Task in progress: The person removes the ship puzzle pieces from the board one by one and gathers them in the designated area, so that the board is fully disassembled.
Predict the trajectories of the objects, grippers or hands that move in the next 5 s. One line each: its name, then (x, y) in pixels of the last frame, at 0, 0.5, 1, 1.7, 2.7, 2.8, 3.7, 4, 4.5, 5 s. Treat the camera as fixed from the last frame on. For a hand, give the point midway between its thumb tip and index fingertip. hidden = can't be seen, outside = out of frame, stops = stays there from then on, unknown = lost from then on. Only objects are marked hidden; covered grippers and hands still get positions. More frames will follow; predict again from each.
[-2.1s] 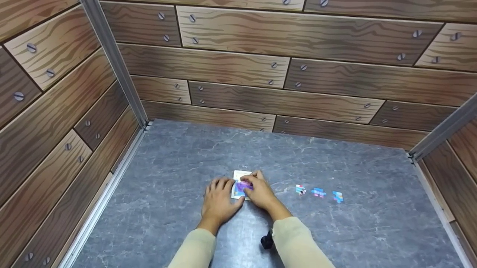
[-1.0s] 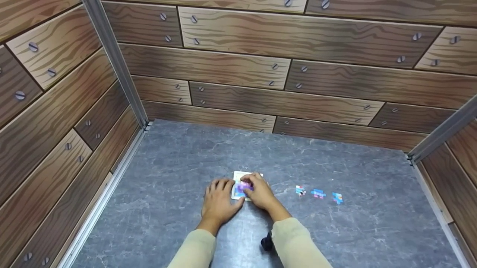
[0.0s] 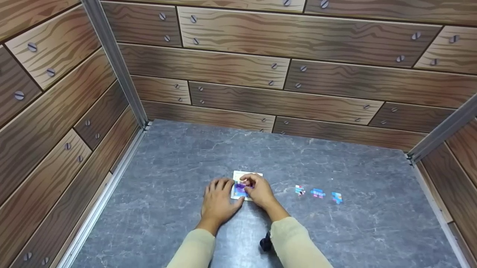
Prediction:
purple and turquoise puzzle piece: (241, 185) (240, 185) (240, 185) (240, 185) (240, 184) (240, 184) (243, 183) (248, 183) (266, 192) (293, 206)
right hand: (251, 187) (249, 185) (250, 184) (249, 187) (249, 185) (249, 185) (250, 184) (254, 184) (273, 194) (300, 208)

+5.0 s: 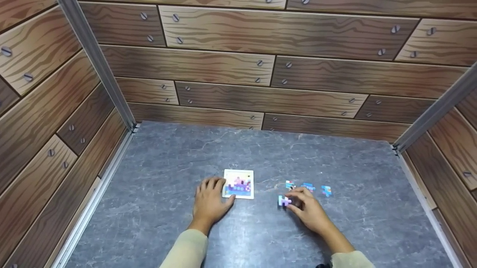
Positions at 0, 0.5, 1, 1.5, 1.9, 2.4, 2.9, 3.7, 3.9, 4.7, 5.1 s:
right hand: (291, 203) (297, 205) (296, 204) (297, 205) (299, 200) (275, 188) (251, 184) stops

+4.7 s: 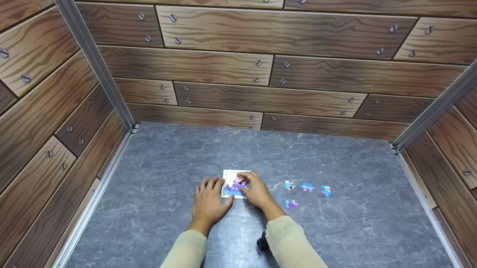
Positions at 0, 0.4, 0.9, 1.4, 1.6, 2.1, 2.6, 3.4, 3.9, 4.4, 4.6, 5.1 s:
pink and purple puzzle piece: (238, 182) (238, 182) (240, 182) (242, 182) (243, 184) (247, 188) (267, 198) (310, 203) stops
right hand: (246, 184) (246, 183) (248, 182) (249, 183) (251, 185) (255, 190) (274, 197) (315, 201) (315, 204) stops

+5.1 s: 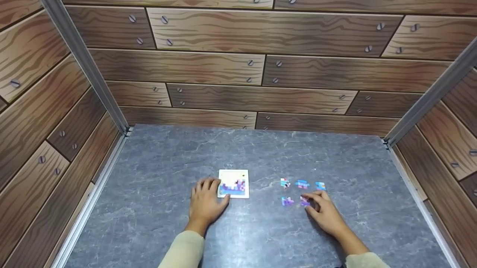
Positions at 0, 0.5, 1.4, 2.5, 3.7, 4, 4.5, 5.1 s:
purple puzzle piece with dark spot: (241, 184) (241, 184) (241, 184) (241, 184) (243, 184) (244, 184) (245, 184) (262, 190)
right hand: (308, 202) (285, 190) (246, 185) (248, 185) (251, 185) (252, 186) (253, 187) (268, 191)

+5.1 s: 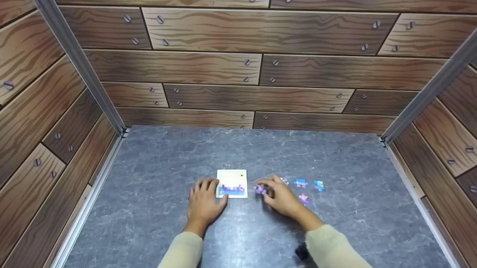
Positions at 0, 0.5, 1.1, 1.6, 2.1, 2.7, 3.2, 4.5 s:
purple puzzle piece with dark spot: (260, 190) (291, 199) (320, 200) stops
right hand: (267, 191) (297, 199) (325, 200) (323, 201) (323, 202) (328, 196) (297, 184) (233, 189)

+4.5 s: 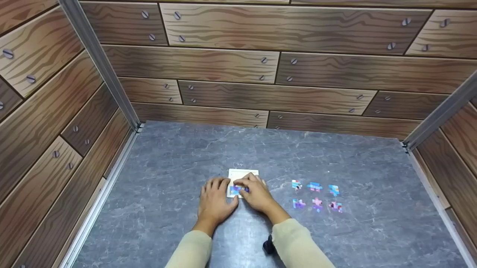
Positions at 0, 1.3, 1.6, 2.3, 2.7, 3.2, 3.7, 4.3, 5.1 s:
blue corner puzzle piece: (234, 191) (235, 190) (235, 189) (239, 188) (239, 187) (242, 185) (245, 182) (262, 193) (301, 221)
right hand: (244, 189) (244, 188) (243, 187) (248, 184) (246, 188) (248, 189) (250, 183) (267, 194) (304, 221)

